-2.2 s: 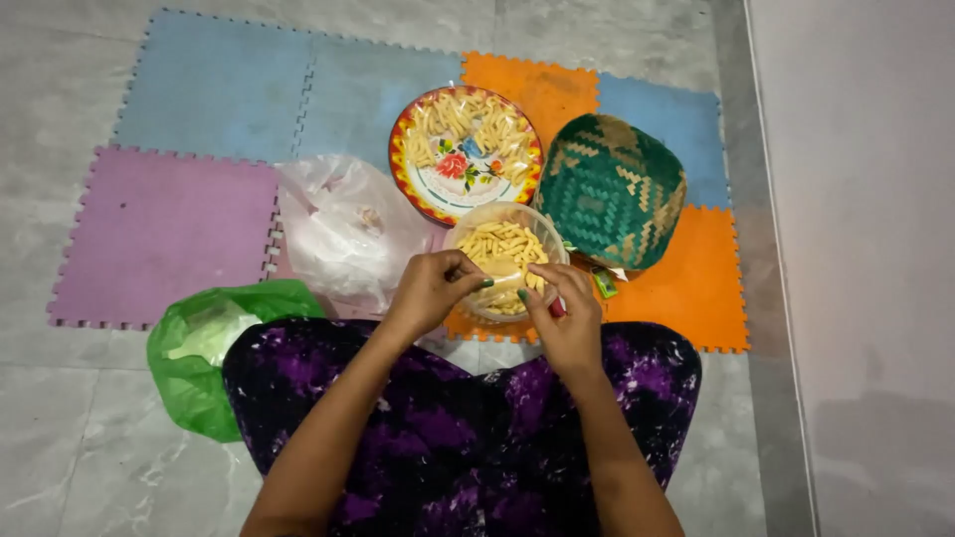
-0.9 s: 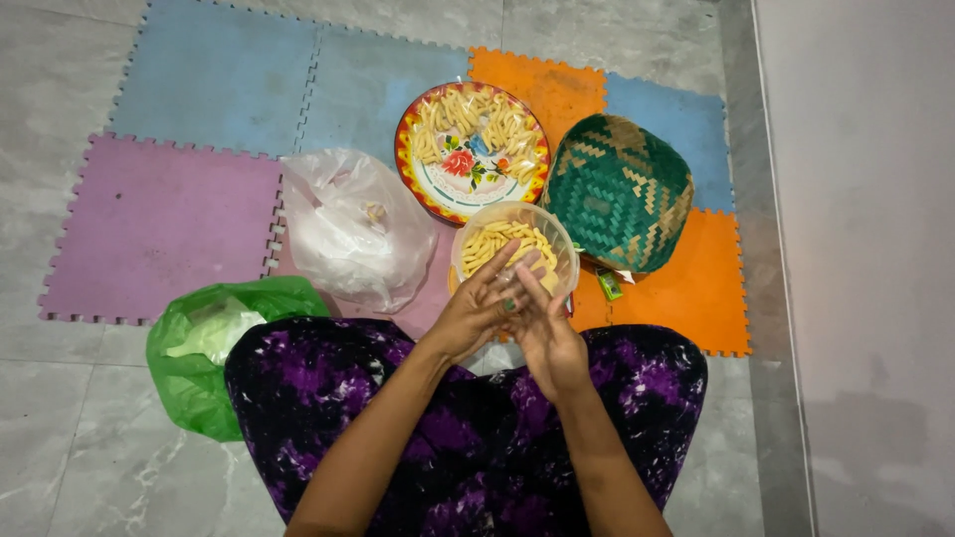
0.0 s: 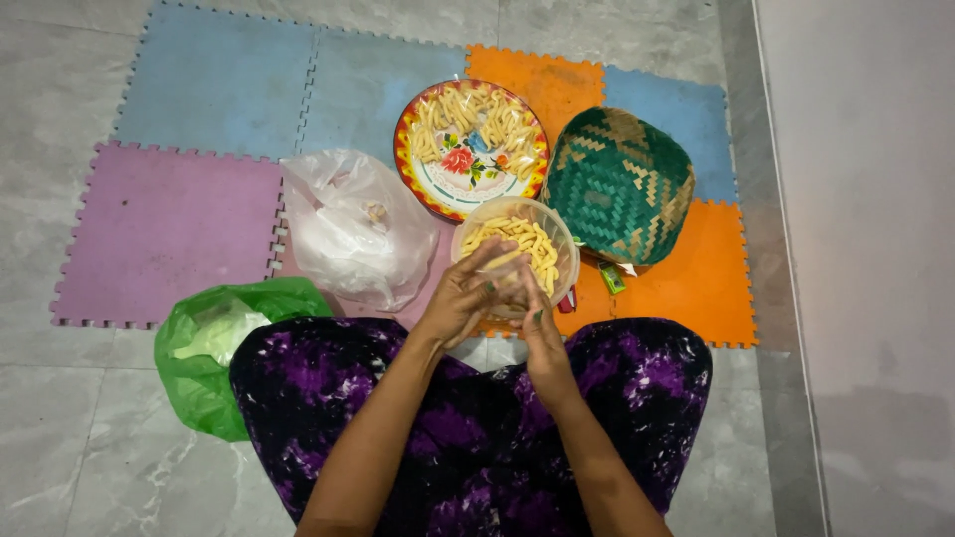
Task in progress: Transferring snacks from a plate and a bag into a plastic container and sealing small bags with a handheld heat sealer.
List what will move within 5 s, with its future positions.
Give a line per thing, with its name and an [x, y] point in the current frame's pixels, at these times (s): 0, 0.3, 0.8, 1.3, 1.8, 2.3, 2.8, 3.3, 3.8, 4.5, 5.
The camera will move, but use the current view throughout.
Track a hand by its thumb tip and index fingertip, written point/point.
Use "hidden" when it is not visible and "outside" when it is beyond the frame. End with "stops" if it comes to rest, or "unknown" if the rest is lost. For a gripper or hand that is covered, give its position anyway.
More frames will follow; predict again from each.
small clear plastic bag: [507, 274] [494, 260] [471, 239] [469, 235] [467, 235] [463, 237] [467, 236] [491, 248] [498, 252] [502, 257] [503, 258]
curved yellow snack stick: hidden hidden hidden hidden hidden hidden [547, 237] [515, 247] [510, 252] [513, 258] [515, 261]
left hand: [496, 282]/[492, 235] [481, 264]/[474, 220] [454, 244]/[441, 201] [448, 241]/[439, 200] [447, 241]/[438, 202] [446, 241]/[439, 202] [445, 238]/[438, 202] [463, 244]/[461, 211] [474, 245]/[477, 219] stops
right hand: [535, 306]/[528, 262] [529, 307]/[530, 265] [549, 257]/[543, 245] [525, 258]/[513, 250] [515, 267]/[505, 261] [516, 263]/[511, 257] [550, 238]/[544, 232] [534, 250]/[526, 239] [521, 260]/[519, 253] [525, 269]/[524, 263] [531, 288]/[514, 274]

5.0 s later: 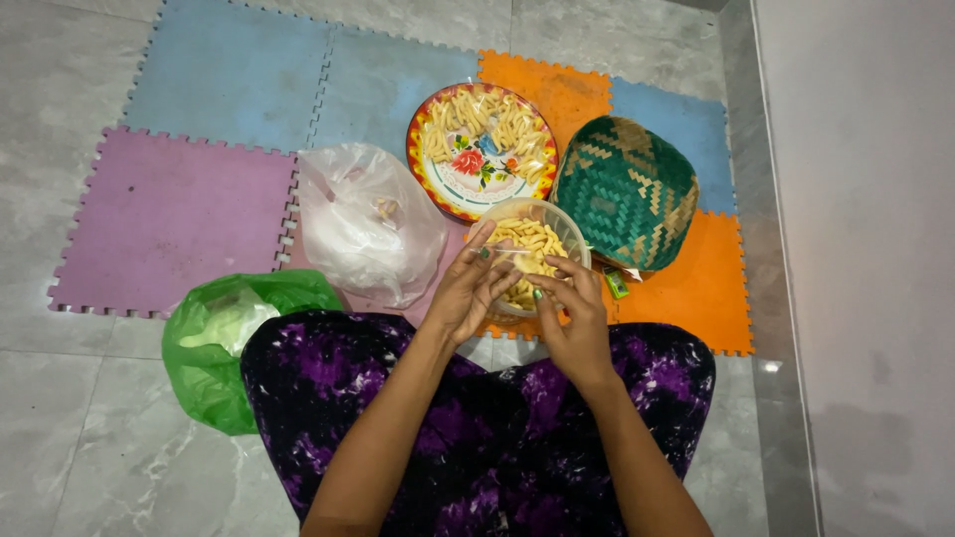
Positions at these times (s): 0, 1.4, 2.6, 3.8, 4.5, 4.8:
small clear plastic bag: [513, 263] [524, 272] [523, 268] [483, 236] stops
curved yellow snack stick: [525, 265] [519, 276] [507, 271] [472, 244] stops
left hand: [491, 250]/[491, 224] [507, 269]/[517, 252] [495, 260]/[507, 243] [453, 234]/[466, 217] stops
right hand: [542, 293]/[526, 279] [528, 295]/[525, 269] [557, 295]/[553, 261] [509, 265]/[508, 266] stops

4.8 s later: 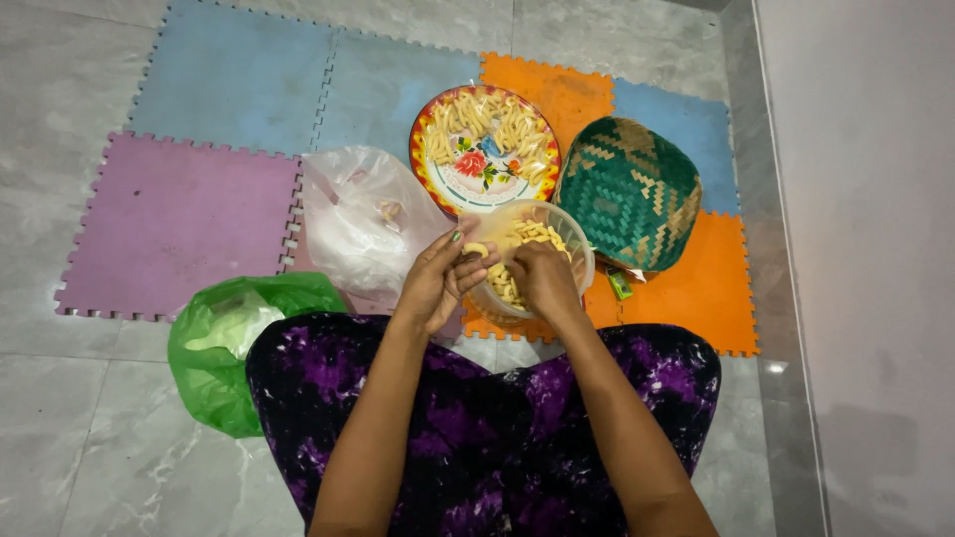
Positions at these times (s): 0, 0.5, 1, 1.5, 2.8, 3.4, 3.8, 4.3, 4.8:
small clear plastic bag: [486, 239] [485, 239] [491, 241] [506, 244] [518, 255] [518, 256] [517, 255] [481, 236] [484, 239]
curved yellow snack stick: [475, 248] [475, 248] [479, 251] [488, 256] [504, 263] [502, 266] [503, 264] [468, 244] [471, 246]
yellow snack stick: hidden hidden [559, 235] [551, 250] [528, 258] [519, 256] [516, 252] [478, 233] [482, 236]
left hand: [457, 238]/[470, 222] [455, 239]/[468, 221] [461, 242]/[473, 225] [473, 246]/[481, 230] [490, 254]/[499, 235] [489, 255]/[497, 238] [489, 254]/[496, 236] [449, 234]/[458, 218] [453, 236]/[461, 219]
right hand: [509, 272]/[512, 267] [516, 271]/[513, 258] [573, 249]/[575, 236] [564, 263]/[569, 250] [557, 262]/[535, 250] [552, 272]/[530, 264] [573, 268]/[541, 261] [676, 244]/[637, 234] [541, 274]/[531, 263]

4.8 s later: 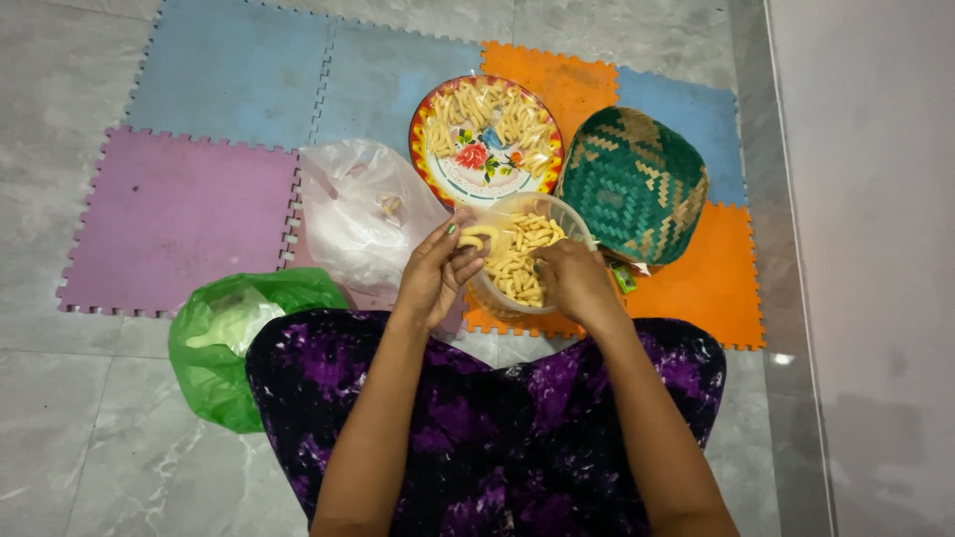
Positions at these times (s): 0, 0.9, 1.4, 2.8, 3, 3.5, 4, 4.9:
small clear plastic bag: [483, 234] [483, 233] [489, 233] [517, 248] [515, 248] [517, 246] [520, 254] [518, 244]
curved yellow snack stick: [470, 242] [471, 240] [475, 242] [501, 254] [502, 254] [503, 253] [511, 261] [503, 253]
yellow snack stick: [482, 231] [482, 230] [484, 231] [510, 244] [509, 245] [510, 244] [517, 252] [509, 244]
yellow snack stick: hidden hidden [561, 240] [531, 241] [527, 241] [521, 239] [526, 249] [516, 238]
left hand: [452, 232]/[460, 215] [453, 231]/[462, 214] [456, 231]/[466, 217] [486, 244]/[494, 228] [488, 245]/[497, 229] [490, 247]/[494, 222] [502, 256]/[505, 232] [488, 250]/[488, 229]
right hand: [542, 269]/[532, 258] [535, 259]/[536, 251] [575, 241]/[574, 230] [552, 247]/[549, 238] [547, 249]/[539, 244] [543, 268]/[541, 252] [527, 273]/[529, 241] [547, 268]/[546, 246]

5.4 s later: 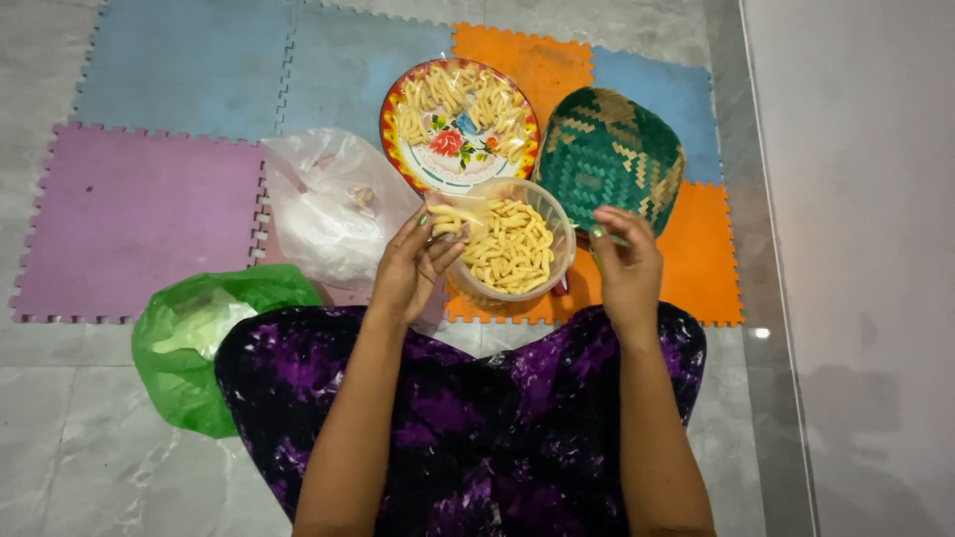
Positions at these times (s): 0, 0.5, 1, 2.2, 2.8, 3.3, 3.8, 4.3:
small clear plastic bag: [460, 218] [460, 218] [468, 212] [466, 213] [462, 214] [463, 215] [476, 221] [489, 230]
curved yellow snack stick: [445, 228] [447, 229] [455, 224] [454, 225] [448, 226] [450, 227] [462, 232] [474, 243]
yellow snack stick: [449, 219] [451, 220] [459, 215] [458, 216] [453, 217] [454, 218] [466, 224] [479, 234]
yellow snack stick: [448, 210] [450, 212] [461, 208] [458, 208] [453, 210] [456, 209] [468, 216] [482, 227]
yellow snack stick: hidden hidden hidden hidden [518, 213] [536, 222] [522, 223] [500, 222]
left hand: [424, 224]/[431, 202] [423, 222]/[432, 204] [433, 218]/[443, 201] [431, 217]/[443, 199] [427, 217]/[437, 202] [426, 218]/[438, 202] [437, 224]/[449, 208] [455, 237]/[463, 219]
right hand: [594, 228]/[595, 212] [527, 230]/[518, 220] [510, 224]/[503, 212] [506, 223]/[509, 219] [524, 223]/[523, 214] [554, 235]/[553, 217] [544, 234]/[542, 221] [537, 234]/[528, 220]

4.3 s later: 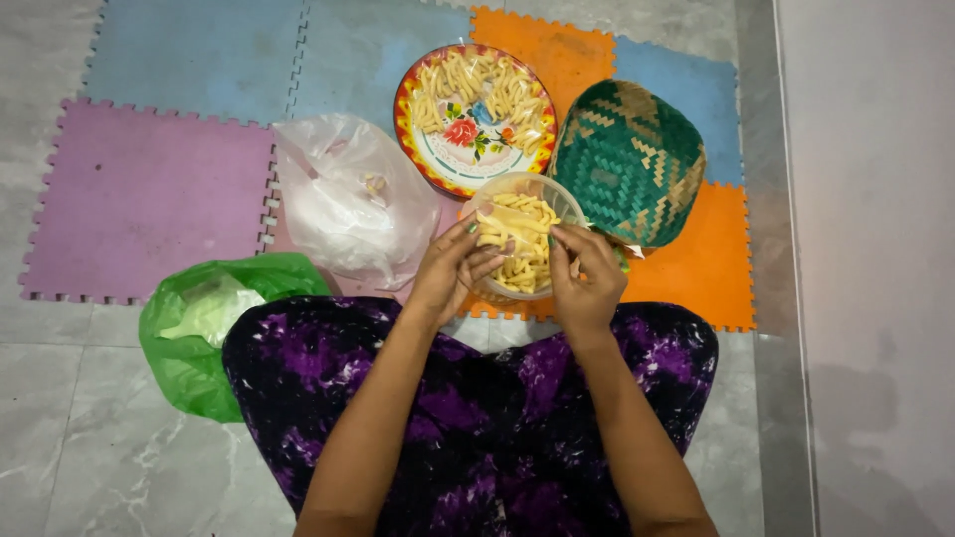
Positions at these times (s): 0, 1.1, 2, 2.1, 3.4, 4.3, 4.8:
small clear plastic bag: [509, 228] [511, 234] [482, 212] [480, 209] [471, 205] stops
curved yellow snack stick: [491, 240] hidden [470, 225] [468, 224] stops
yellow snack stick: [497, 231] hidden [475, 216] [472, 215] [464, 209] stops
yellow snack stick: [500, 224] [505, 230] [476, 209] [474, 206] [465, 200] stops
yellow snack stick: [524, 222] [515, 224] [485, 203] [483, 200] [474, 193] stops
left hand: [473, 233]/[480, 214] [487, 243]/[488, 218] [447, 218]/[456, 200] [442, 215]/[453, 198] [430, 207]/[449, 192] stops
right hand: [561, 237]/[553, 222] [548, 246]/[534, 229] [650, 231]/[613, 215] [673, 229]/[634, 212] [518, 247]/[516, 237] [527, 240]/[529, 234] [549, 244]/[541, 214]

